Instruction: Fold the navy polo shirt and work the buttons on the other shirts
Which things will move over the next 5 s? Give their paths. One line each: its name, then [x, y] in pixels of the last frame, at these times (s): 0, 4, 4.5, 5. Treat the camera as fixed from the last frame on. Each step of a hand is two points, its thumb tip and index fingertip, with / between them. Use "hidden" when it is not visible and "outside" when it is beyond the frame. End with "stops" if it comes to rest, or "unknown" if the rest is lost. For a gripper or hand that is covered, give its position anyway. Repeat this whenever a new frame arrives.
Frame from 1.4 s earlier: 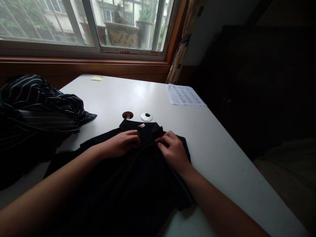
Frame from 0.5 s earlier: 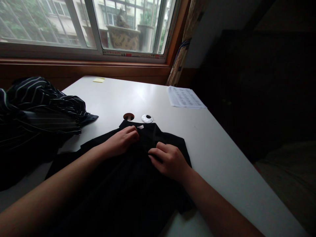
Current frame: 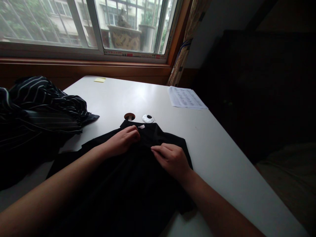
navy polo shirt: [128, 183] [39, 100] outside [6, 93]
dark striped shirt: [44, 117] [40, 136] [30, 132] [34, 138]
left hand: [138, 139]/[139, 141] [28, 106]/[26, 88] outside unknown
right hand: [154, 151]/[152, 150] [135, 186]/[128, 185] stops

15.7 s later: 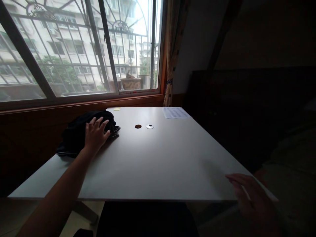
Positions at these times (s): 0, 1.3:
right hand: [236, 185]/[228, 179] [166, 165]/[162, 166]

